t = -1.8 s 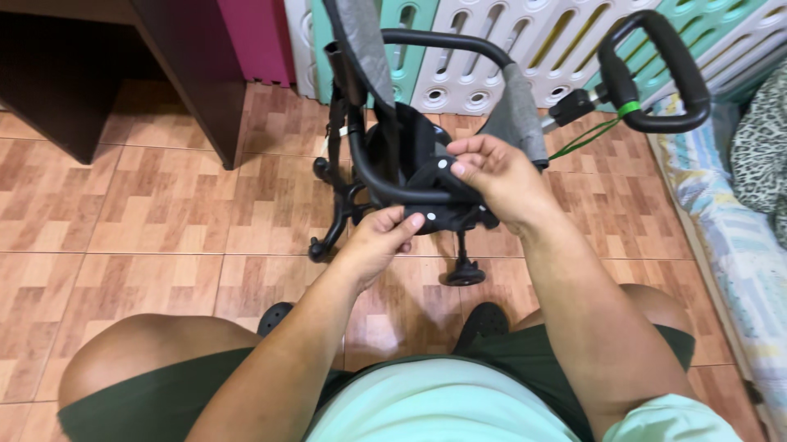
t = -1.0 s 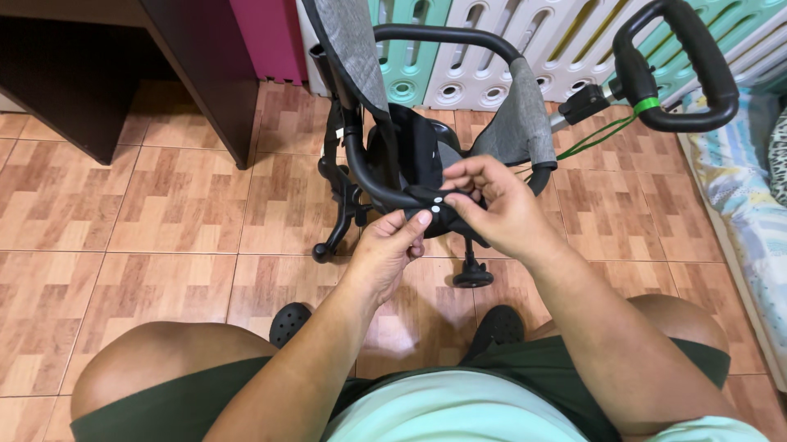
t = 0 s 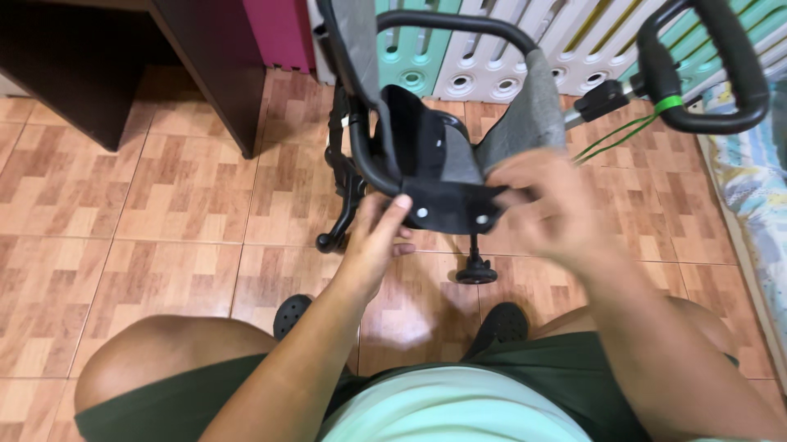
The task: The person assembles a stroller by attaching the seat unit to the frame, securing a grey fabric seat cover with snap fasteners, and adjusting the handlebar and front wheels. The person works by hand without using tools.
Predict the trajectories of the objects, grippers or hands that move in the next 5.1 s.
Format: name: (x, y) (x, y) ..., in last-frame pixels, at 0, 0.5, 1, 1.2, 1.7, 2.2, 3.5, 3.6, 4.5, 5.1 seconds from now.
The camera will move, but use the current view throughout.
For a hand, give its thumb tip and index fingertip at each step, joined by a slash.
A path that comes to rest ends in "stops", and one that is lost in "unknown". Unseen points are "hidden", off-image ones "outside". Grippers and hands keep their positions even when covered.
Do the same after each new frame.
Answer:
black stroller with grey fabric seat: (453, 157) (446, 132) (452, 106) (460, 102) (426, 122) (423, 137) (454, 158) (455, 156) (464, 159) (462, 156)
left hand: (406, 202)/(405, 202) (382, 161)/(366, 138) (423, 186)/(425, 151) (402, 134)/(403, 134) (353, 150)/(355, 134) (358, 154)/(369, 167) (501, 158)/(499, 140) (511, 171)/(515, 139) (509, 226)/(509, 210) (501, 211)/(495, 189)
right hand: (515, 198)/(508, 183) (711, 84)/(743, 54) (545, 337)/(515, 324) (666, 120)/(652, 127) (521, 133)/(509, 144) (451, 202)/(444, 195) (502, 204)/(507, 201) (498, 209)/(501, 196) (502, 250)/(493, 244) (510, 232)/(494, 230)

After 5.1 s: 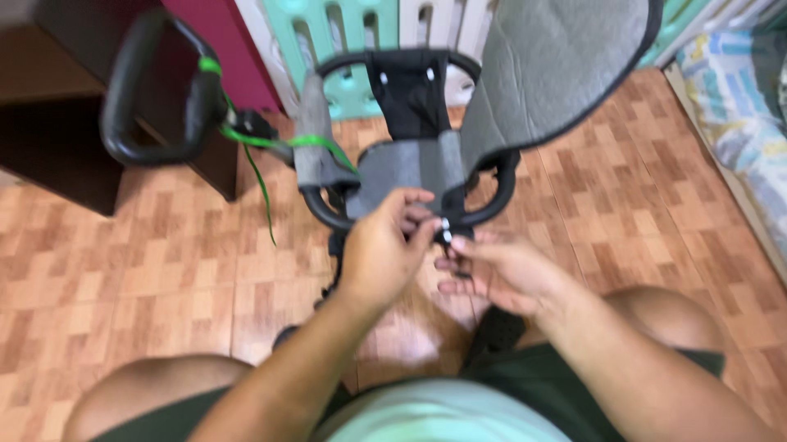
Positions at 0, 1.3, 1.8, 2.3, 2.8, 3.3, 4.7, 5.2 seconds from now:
left hand: (436, 223)/(428, 201) (440, 252)/(463, 224) (408, 272)/(391, 266) (412, 236)/(417, 230) (423, 244)/(433, 243) (426, 249)/(438, 247) (424, 236)/(436, 247) (422, 238)/(429, 253)
right hand: (459, 240)/(443, 240) (465, 234)/(450, 233) (492, 228)/(502, 213) (420, 256)/(418, 234) (451, 222)/(445, 202) (451, 220)/(448, 196) (442, 239)/(437, 219) (433, 249)/(422, 235)

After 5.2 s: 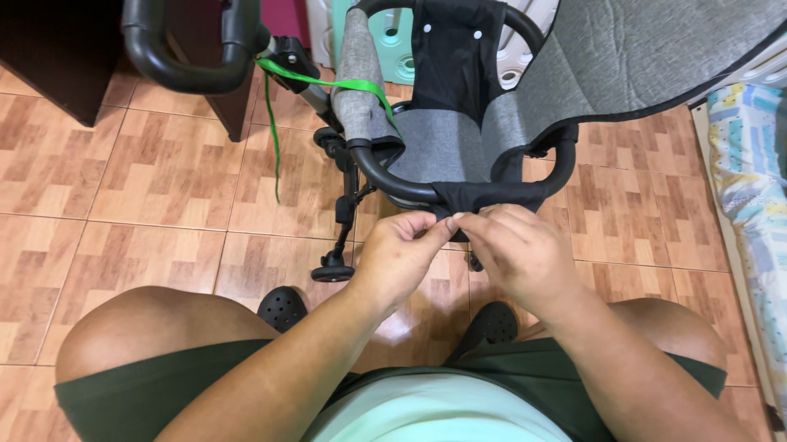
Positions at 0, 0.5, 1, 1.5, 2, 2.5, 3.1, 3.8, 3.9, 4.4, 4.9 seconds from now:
black stroller with grey fabric seat: (437, 147) (434, 141) (448, 133) (449, 130) (442, 129) (444, 131) (452, 127) (428, 132) (423, 130) (443, 122) (400, 162)
left hand: (451, 220)/(453, 237) (427, 195)/(425, 203) (411, 177)/(392, 171) (281, 164)/(278, 160) (385, 64)/(356, 43) (410, 125)/(373, 67) (477, 173)/(447, 171) (429, 193)/(432, 111) (432, 184)/(427, 106) (490, 202)/(473, 182) (406, 261)/(388, 204)
right hand: (466, 234)/(461, 217) (517, 197)/(521, 171) (522, 188)/(532, 155) (483, 183)/(491, 170) (424, 38)/(420, 43) (466, 134)/(474, 105) (581, 114)/(626, 92) (531, 147)/(536, 132) (537, 136)/(556, 107) (562, 111)/(551, 99) (500, 163)/(501, 132)

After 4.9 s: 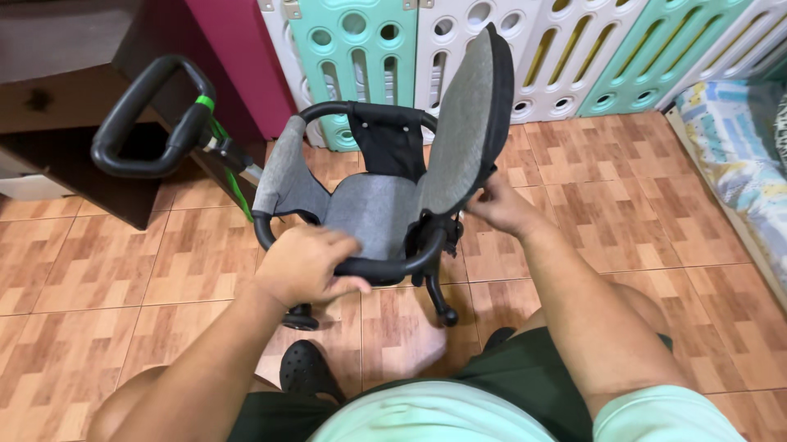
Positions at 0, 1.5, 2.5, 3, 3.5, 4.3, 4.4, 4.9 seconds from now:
black stroller with grey fabric seat: (369, 215) (383, 213) (379, 206) (371, 198) (363, 195) (352, 196) (355, 197) (349, 194)
left hand: (372, 290)/(355, 249) (473, 248)/(476, 229) (395, 170)/(393, 159) (402, 165)/(406, 157) (411, 169)/(420, 171) (409, 171)/(412, 172) (407, 171)/(412, 173) (417, 157)/(414, 151)
right hand: (460, 201)/(456, 176) (510, 210)/(485, 211) (510, 188)/(509, 190) (524, 23)/(500, 16) (399, 72)/(378, 68) (335, 123)/(320, 119) (338, 126)/(331, 116) (394, 114)/(376, 118)

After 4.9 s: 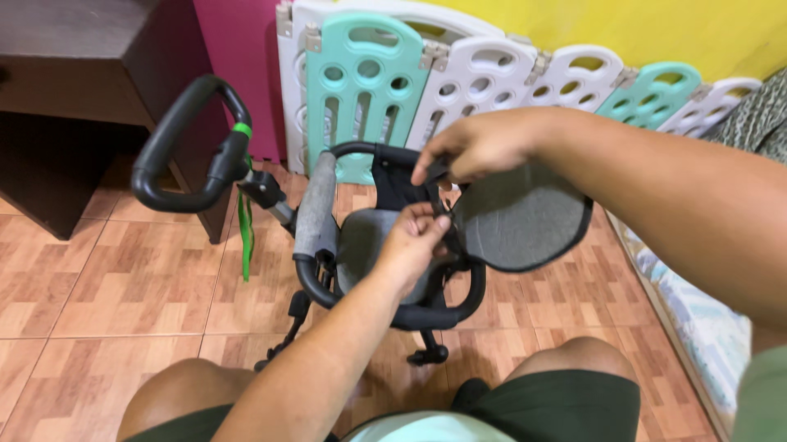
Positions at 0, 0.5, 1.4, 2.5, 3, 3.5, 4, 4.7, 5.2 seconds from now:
black stroller with grey fabric seat: (379, 248) (386, 246) (384, 249) (383, 251) (389, 260) (411, 214) (397, 183) (435, 212) (377, 211)
left hand: (446, 219)/(440, 211) (457, 225)/(451, 219) (461, 233)/(449, 224) (430, 219)/(406, 204) (368, 336)/(344, 308) (457, 289)/(451, 247) (299, 174)/(233, 123) (481, 288)/(493, 262) (422, 252)/(416, 217)
right hand: (452, 185)/(426, 182) (466, 177)/(453, 180) (465, 190)/(462, 185) (466, 179)/(453, 141) (471, 320)/(475, 301) (494, 214)/(487, 210) (390, 264)/(393, 224) (561, 216)/(553, 202) (465, 244)/(473, 229)

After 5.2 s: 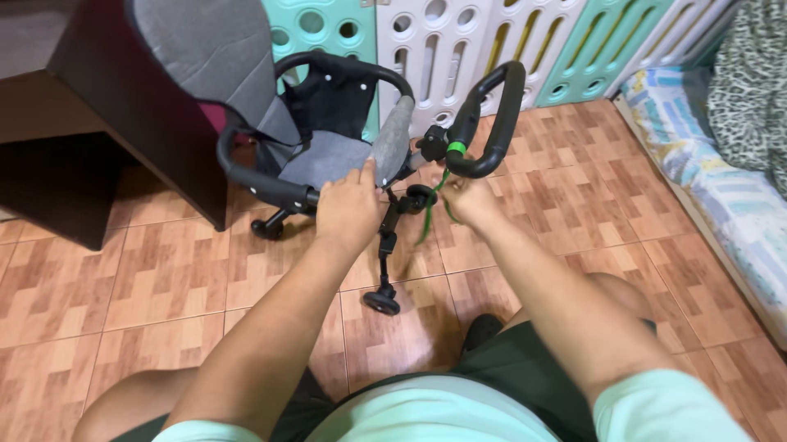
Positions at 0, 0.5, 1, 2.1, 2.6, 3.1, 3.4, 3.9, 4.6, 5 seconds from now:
black stroller with grey fabric seat: (330, 162) (307, 182) (306, 181) (295, 184) (296, 187) (309, 181) (311, 180) (299, 181) stops
left hand: (379, 194)/(367, 160) (403, 126)/(393, 128) (412, 116)/(410, 134) (397, 153)/(384, 128) (388, 170)/(394, 145) (407, 118)/(398, 136) (413, 120)/(402, 124) (403, 159)/(399, 102) (407, 151)/(394, 119) (386, 157)/(392, 136)
right hand: (433, 180)/(441, 163) (416, 160)/(422, 151) (462, 152)/(458, 100) (469, 148)/(462, 142) (471, 146)/(463, 143) (471, 145)/(462, 140) (467, 150)/(460, 147) (532, 93)/(524, 92) outside outside

